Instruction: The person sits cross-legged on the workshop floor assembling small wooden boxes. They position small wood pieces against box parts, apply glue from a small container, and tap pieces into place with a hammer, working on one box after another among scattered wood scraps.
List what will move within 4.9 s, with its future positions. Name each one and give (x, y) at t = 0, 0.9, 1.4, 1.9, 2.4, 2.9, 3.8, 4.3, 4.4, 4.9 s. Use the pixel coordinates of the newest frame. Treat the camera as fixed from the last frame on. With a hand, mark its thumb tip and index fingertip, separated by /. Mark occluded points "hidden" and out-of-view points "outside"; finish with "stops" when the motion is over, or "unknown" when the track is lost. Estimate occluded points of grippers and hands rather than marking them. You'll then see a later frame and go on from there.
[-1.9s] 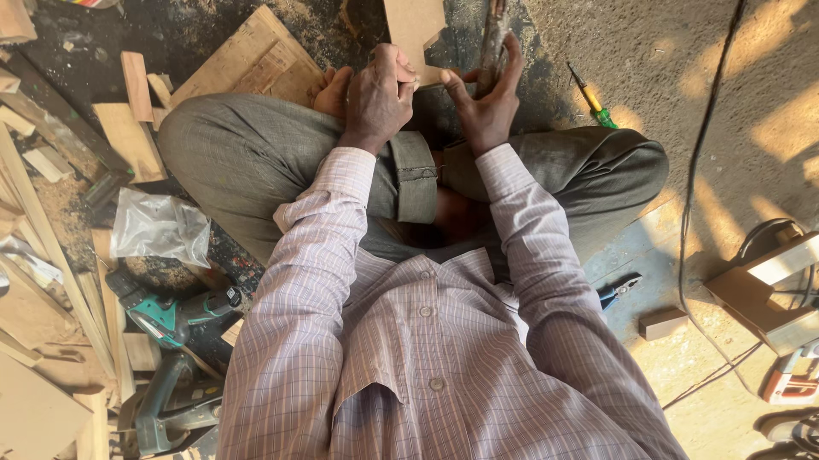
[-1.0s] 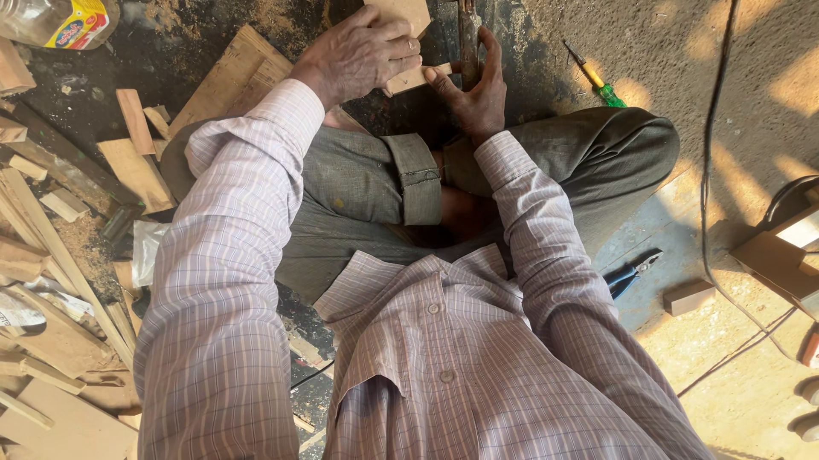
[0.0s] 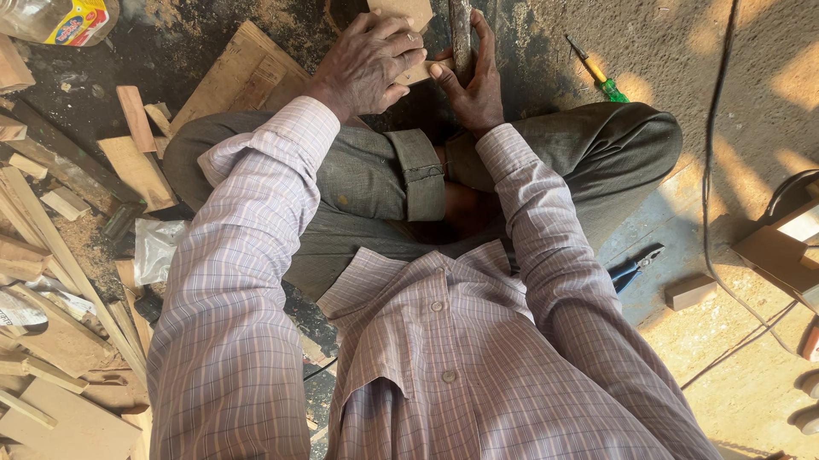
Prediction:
wooden-handled hammer: (461, 31) (469, 34) (465, 39) (452, 85) (433, 91) (439, 77) (464, 96) (431, 83) (471, 98) (431, 90)
small wooden box with back plate: (404, 20) (413, 34) (410, 37) (408, 34) (402, 29) (400, 20) (398, 19) (398, 12) (400, 17) (395, 6)
left hand: (408, 91)/(419, 51) (422, 61)/(400, 45) (420, 62)/(395, 49) (407, 64)/(387, 45) (400, 66)/(381, 48) (400, 61)/(378, 47) (399, 61)/(381, 46) (399, 57)/(374, 45) (400, 61)/(375, 47) (401, 66)/(380, 52)
right hand: (423, 63)/outside (435, 66)/(485, 7) (432, 71)/(482, 13) (456, 117)/(478, 72) (456, 132)/(445, 98) (463, 126)/(458, 87) (462, 124)/(456, 88) (459, 133)/(450, 98) (472, 141)/(490, 114) (463, 135)/(445, 98)

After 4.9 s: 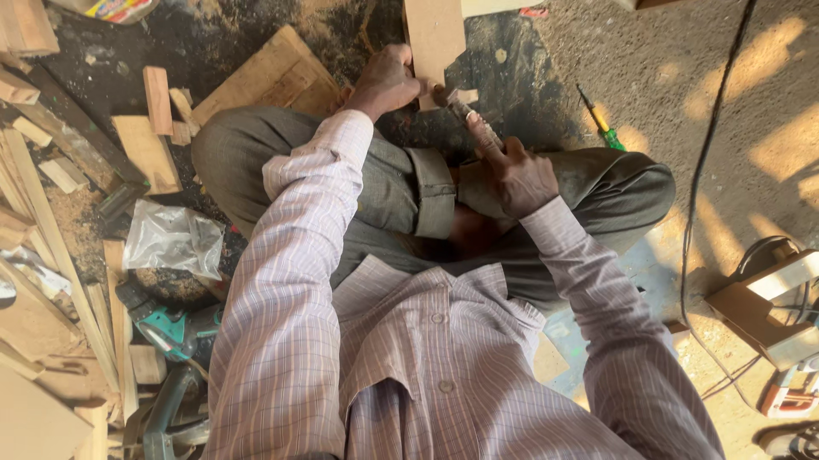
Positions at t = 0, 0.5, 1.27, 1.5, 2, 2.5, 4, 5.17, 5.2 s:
wooden-handled hammer: (466, 116) (504, 110) (538, 108) (547, 106) (530, 104) (528, 109) (560, 132) (576, 113) (576, 113)
left hand: (437, 91)/(419, 76) (435, 88)/(412, 66) (413, 104)/(422, 40) (426, 86)/(428, 39) (196, 220)/(181, 216) (228, 232)/(204, 219) (386, 116)/(393, 109) (468, 82)/(471, 83) (468, 82)/(471, 84)
right hand: (488, 162)/(478, 125) (501, 153)/(527, 114) (524, 148)/(560, 109) (528, 140)/(570, 104) (509, 142)/(550, 101) (507, 144)/(549, 105) (539, 166)/(543, 152) (563, 146)/(559, 134) (563, 146)/(558, 134)

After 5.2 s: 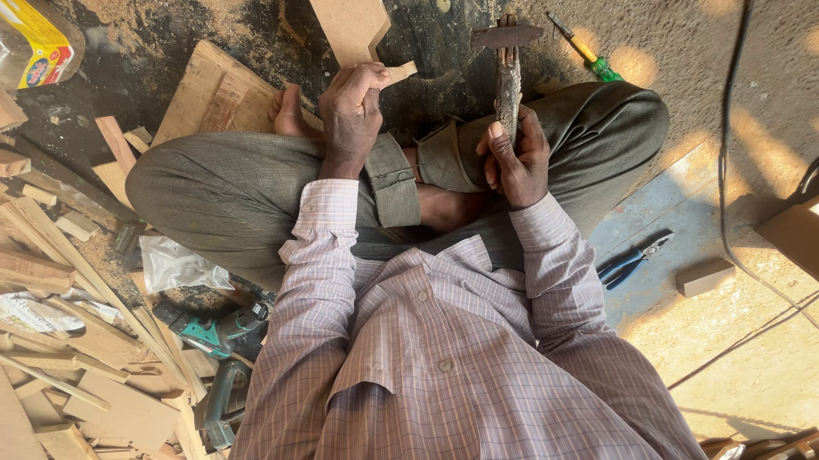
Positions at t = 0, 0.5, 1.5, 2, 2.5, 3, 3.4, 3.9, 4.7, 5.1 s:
wooden-handled hammer: (508, 83) (500, 90) (410, 106) (424, 102) (430, 108) (425, 97) (439, 98) (436, 93) (469, 94) (479, 114)
small wooden box with back plate: (354, 31) (356, 32) (352, 35) (350, 30) (350, 28) (352, 22) (348, 20) (366, 16) stops
left hand: (381, 74)/(383, 77) (384, 81)/(389, 82) (381, 84)/(366, 73) (384, 79)/(367, 71) (382, 77)/(362, 69) (385, 73)/(366, 65) (377, 80)/(357, 55) (385, 69)/(354, 64) stops
right hand: (497, 127)/(497, 109) (492, 133)/(504, 98) (438, 149)/(433, 108) (444, 145)/(441, 105) (444, 143)/(439, 104) (449, 137)/(438, 101) (457, 133)/(457, 95) (461, 131)/(457, 92) (470, 130)/(472, 90) (469, 127)/(456, 91)

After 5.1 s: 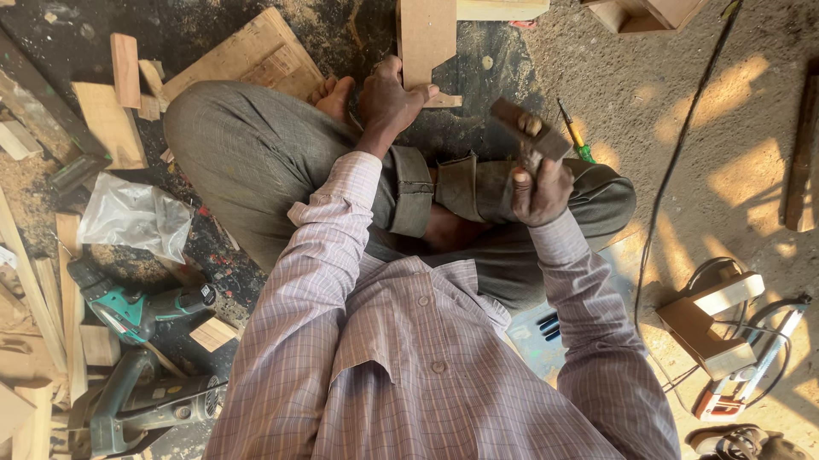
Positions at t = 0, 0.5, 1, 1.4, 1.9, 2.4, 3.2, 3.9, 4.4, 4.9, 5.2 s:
wooden-handled hammer: (530, 146) (473, 117) (514, 136) (466, 118) (466, 121) (514, 125) hidden hidden hidden hidden (500, 153)
small wooden box with back plate: (427, 38) (429, 37) (428, 38) (428, 36) (429, 37) (446, 51) (468, 48) (472, 110) (474, 151) (549, 178) (667, 159)
left hand: (434, 89)/(406, 74) (433, 91)/(405, 75) (434, 85)/(409, 71) (434, 91)/(406, 79) (432, 88)/(407, 77) (422, 80)/(415, 78) (432, 34)/(442, 30) (434, 197)/(430, 116) (431, 244)/(436, 160) (491, 253)/(502, 171) (446, 207)/(444, 159)
right hand: (513, 155)/(522, 120) (496, 157)/(498, 121) (493, 160)/(504, 122) (486, 171)/(486, 126) (482, 165)/(482, 126) (510, 161)/(538, 133) (453, 114)/(496, 54) (497, 149)/(496, 120) (502, 226)/(519, 165) (562, 262)/(593, 214) (650, 211)/(707, 187)

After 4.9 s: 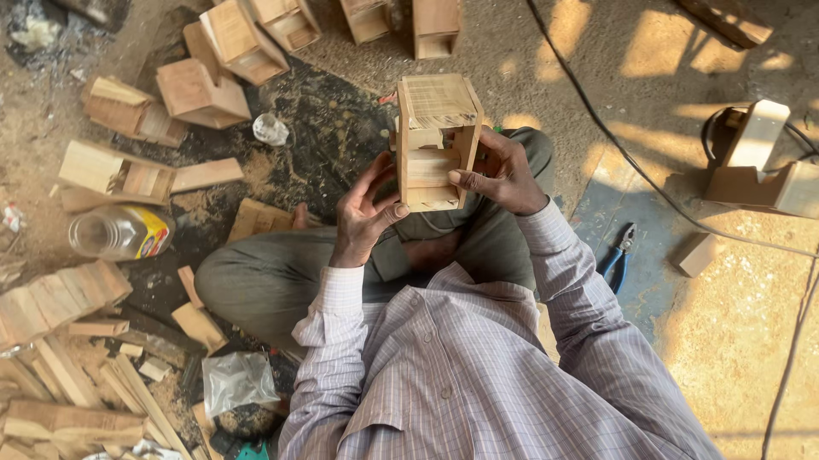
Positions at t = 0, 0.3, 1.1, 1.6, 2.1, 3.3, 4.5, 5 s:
small wooden box with back plate: (436, 141) (530, 69) (523, 31) stops
small wooden box with back plate: (758, 169) (758, 169) (758, 169) (758, 169) (736, 177) (346, 155) (339, 164) (365, 154)
small square wooden panel: (800, 188) (800, 188) (800, 188) (800, 188) (798, 196) (352, 145) (349, 144) (235, 169)
left hand: (406, 207)/(384, 156) (395, 211)/(380, 185) (394, 208)/(378, 190) (393, 222)/(379, 200) (402, 225)/(385, 203) (340, 187)/(319, 179) (327, 125)/(344, 145) (201, 176)/(229, 164)
right hand: (456, 177)/(452, 134) (530, 105)/(551, 59) (575, 88)/(631, 50) (748, 184)/outside (756, 197)/outside (368, 173)/(354, 112) (360, 171)/(362, 150) (360, 165)/(360, 163)

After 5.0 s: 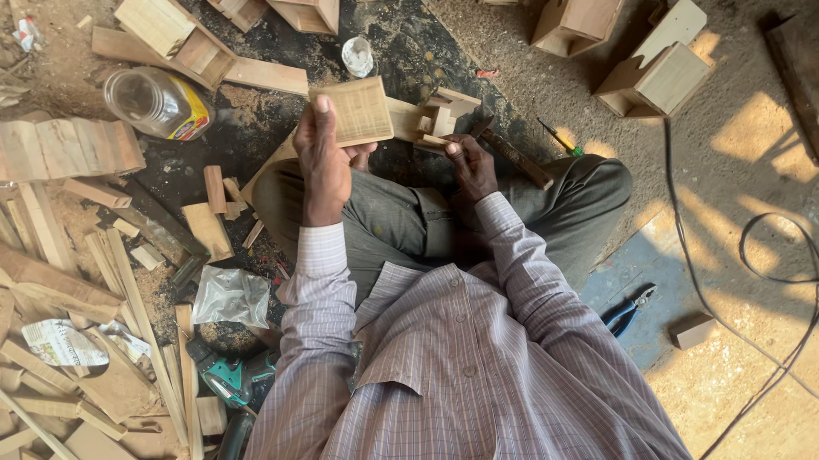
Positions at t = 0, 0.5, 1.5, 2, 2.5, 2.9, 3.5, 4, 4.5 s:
small square wooden panel: (354, 111) (297, 156) (286, 135) (285, 133) (296, 137) (308, 120) (357, 155) (374, 170) (379, 175)
left hand: (321, 106)/(345, 100) (265, 154)/(284, 158) (253, 135)/(277, 127) (252, 133)/(277, 126) (269, 139)/(283, 133) (305, 138)/(292, 119) (361, 176)/(338, 155) (372, 195)/(357, 175) (377, 196)/(359, 178)
right hand: (451, 145)/(447, 140) (462, 124)/(478, 106) (325, 56)/(340, 38) (331, 65)/(341, 41) (342, 64)/(345, 40) (357, 75)/(351, 37) (384, 170)/(362, 140) (403, 174)/(389, 151) (400, 193)/(398, 145)

